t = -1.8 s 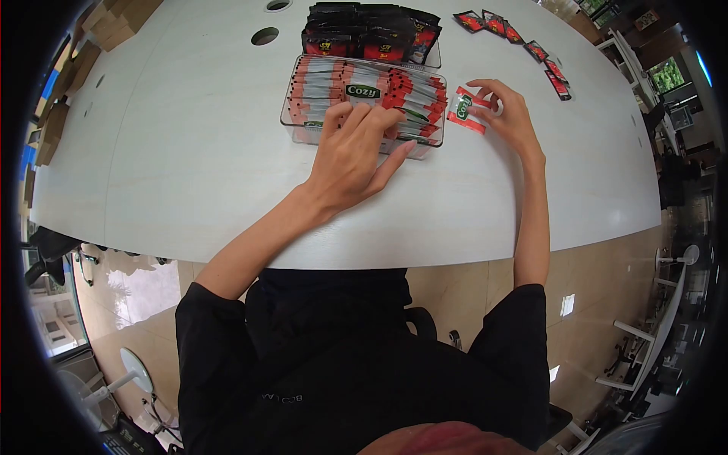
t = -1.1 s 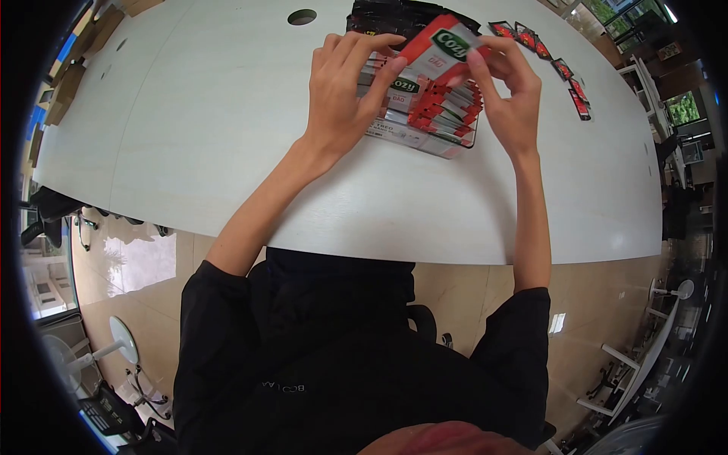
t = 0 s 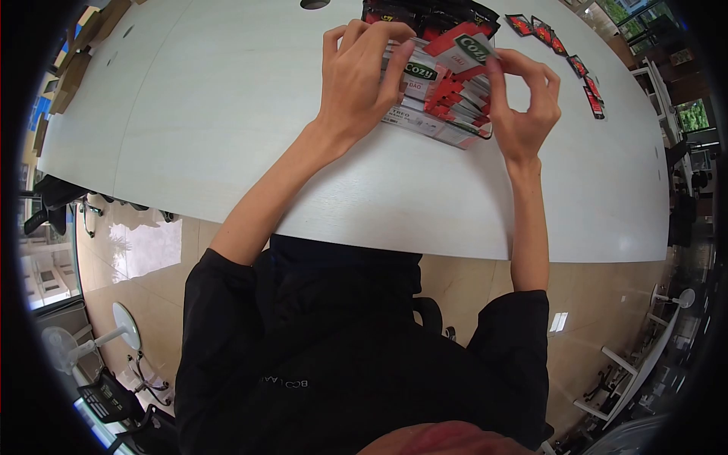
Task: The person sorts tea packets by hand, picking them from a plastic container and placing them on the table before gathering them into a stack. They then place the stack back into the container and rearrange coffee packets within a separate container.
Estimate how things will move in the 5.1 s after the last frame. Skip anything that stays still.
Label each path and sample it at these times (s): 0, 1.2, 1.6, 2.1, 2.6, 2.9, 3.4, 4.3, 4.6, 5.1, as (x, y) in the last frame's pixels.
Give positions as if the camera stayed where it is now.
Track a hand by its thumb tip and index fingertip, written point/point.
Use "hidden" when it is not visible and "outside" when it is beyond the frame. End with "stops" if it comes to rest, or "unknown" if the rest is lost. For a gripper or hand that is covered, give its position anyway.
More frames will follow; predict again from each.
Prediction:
red and white Cozy tea packet: (462, 50) (477, 67) (477, 66) (483, 65) (480, 66) (482, 66) hidden hidden hidden hidden
left hand: (412, 50)/(408, 40) (433, 77)/(428, 62) (460, 88)/(455, 50) (476, 139)/(478, 31) (470, 149)/(464, 43) (468, 151)/(466, 44) (444, 107)/(459, 87) (440, 107)/(449, 75) (439, 103)/(437, 68) (434, 72)/(437, 45)
right hand: (487, 63)/(490, 53) (497, 71)/(490, 59) (474, 84)/(487, 50) (471, 82)/(481, 52) (476, 72)/(480, 48) (481, 73)/(483, 47) (476, 82)/(474, 70) (469, 88)/(465, 72) (492, 70)/(491, 62) (480, 72)/(478, 42)

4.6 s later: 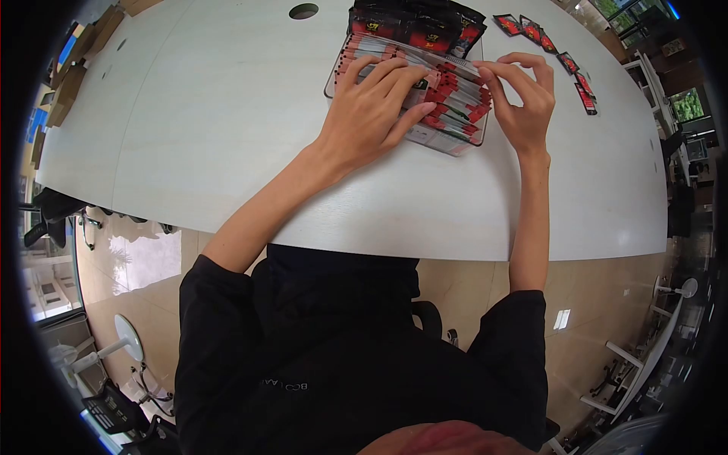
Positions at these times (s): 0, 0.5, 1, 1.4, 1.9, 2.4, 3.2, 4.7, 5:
left hand: (426, 108)/(424, 73) (421, 77)/(423, 50) (418, 77)/(430, 52) (400, 72)/(420, 54) (417, 83)/(433, 58) (416, 81)/(428, 61) (453, 137)/(453, 101) (350, 192)/(338, 203) (324, 180)/(306, 203)
right hand: (479, 72)/(478, 64) (466, 75)/(463, 45) (440, 104)/(451, 58) (449, 104)/(460, 67) (445, 101)/(453, 48) (446, 96)/(461, 47) (533, 65)/(542, 52) (484, 85)/(475, 69) (485, 84)/(475, 72)

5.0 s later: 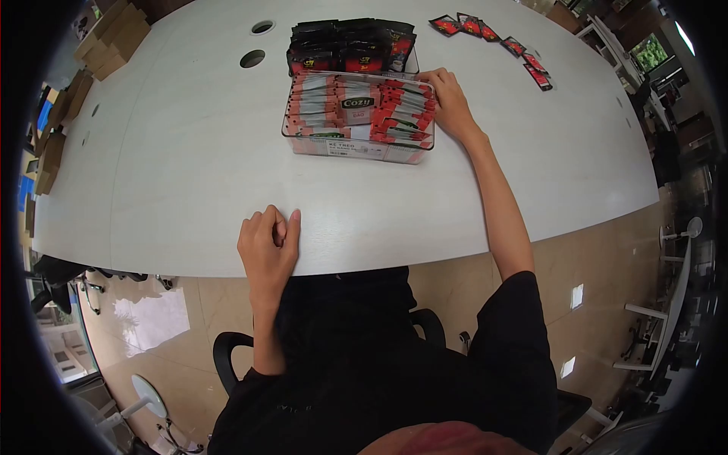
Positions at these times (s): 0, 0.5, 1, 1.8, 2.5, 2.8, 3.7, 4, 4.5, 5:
black and red coffee packet: (538, 77) (538, 77) (532, 82) (454, 102) (478, 107) (491, 99) (355, 43) (354, 54) (371, 49) (349, 30)
right hand: (429, 90)/(418, 81) (528, 100)/(544, 94) (521, 93)/(532, 82) (475, 106)/(466, 87) (485, 103)/(497, 86) (498, 99)/(520, 89) (383, 41)/(386, 26) (389, 37)/(388, 34) (393, 67)/(401, 59) (401, 18)/(400, 9)

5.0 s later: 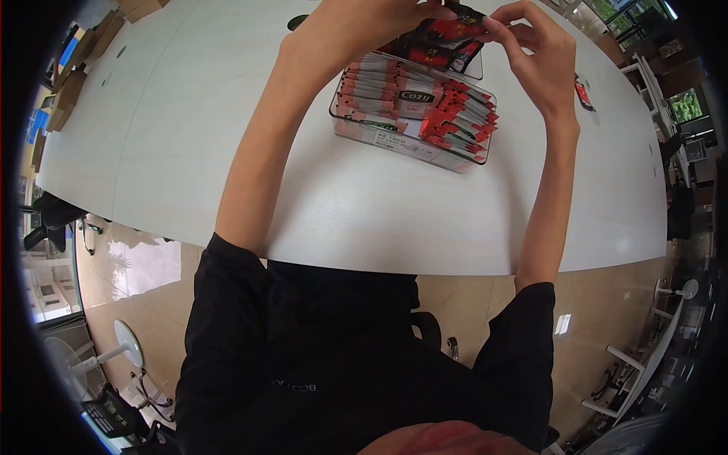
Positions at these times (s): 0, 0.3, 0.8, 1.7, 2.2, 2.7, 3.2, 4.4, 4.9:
black and red coffee packet: (458, 26) (441, 38) (438, 43) (435, 49) (435, 51) (437, 53) (443, 53) (455, 56) (451, 54)
left hand: (449, 8)/(437, 2) (421, 20)/(415, 13) (416, 26)/(412, 21) (408, 21)/(411, 24) (412, 22)/(415, 27) (412, 26)/(414, 31) (417, 37)/(423, 38) (422, 46)/(431, 49) (422, 47)/(431, 43)
right hand: (487, 23)/(487, 12) (466, 35)/(472, 32) (461, 40)/(467, 33) (456, 48)/(452, 37) (455, 48)/(452, 37) (455, 51)/(455, 41) (445, 63)/(459, 42) (447, 65)/(455, 54) (452, 66)/(454, 50)

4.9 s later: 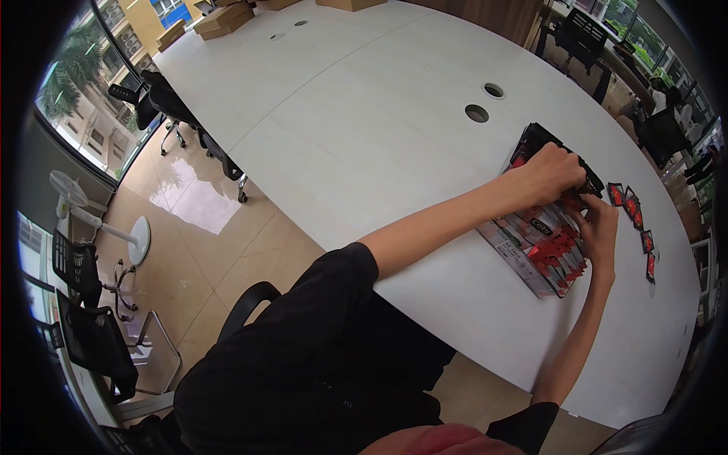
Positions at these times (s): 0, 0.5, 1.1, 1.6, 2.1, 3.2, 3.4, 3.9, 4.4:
left hand: (558, 186)/(565, 185) (563, 202)/(568, 197) (556, 192)/(559, 190) (553, 195)/(569, 188) (562, 188)/(572, 177) (556, 174)/(554, 175) (555, 175)/(553, 175) (551, 179)/(550, 178) (552, 179)/(552, 167)
right hand: (570, 210)/(577, 198) (570, 212)/(578, 201) (569, 206)/(572, 193) (568, 207)/(574, 196) (572, 206)/(582, 194) (568, 199)/(570, 187) (565, 196)/(568, 185) (566, 203)/(570, 190) (575, 199)/(578, 185)

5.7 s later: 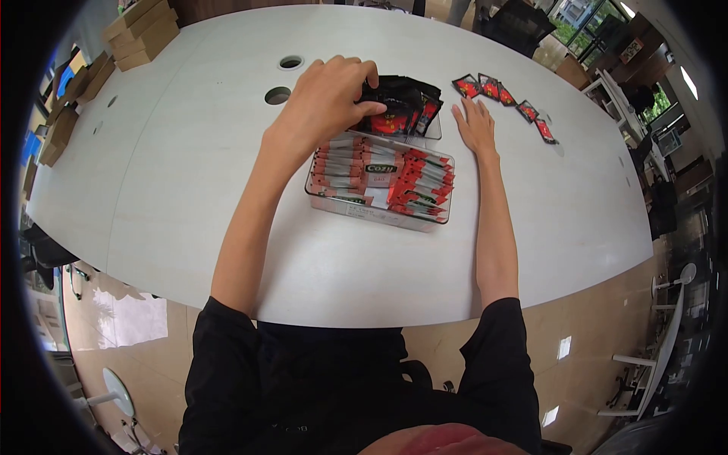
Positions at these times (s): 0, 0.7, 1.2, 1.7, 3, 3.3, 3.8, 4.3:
black and red coffee packet: (466, 86) (476, 115) (459, 124) (462, 126) (397, 109) (398, 115) (402, 116) (425, 87)
left hand: (381, 106)/(368, 85) (373, 99)/(362, 75) (357, 141)/(346, 100) (365, 159)/(352, 113) (394, 87)/(388, 81) (378, 106)/(386, 89) (376, 105)/(386, 94) (400, 94)/(399, 73)
right hand: (452, 108)/(463, 99) (457, 138)/(469, 121) (458, 130)/(470, 117) (460, 133)/(467, 124) (395, 124)/(407, 97) (392, 124)/(403, 97) (392, 130)/(406, 107) (418, 105)/(431, 92)

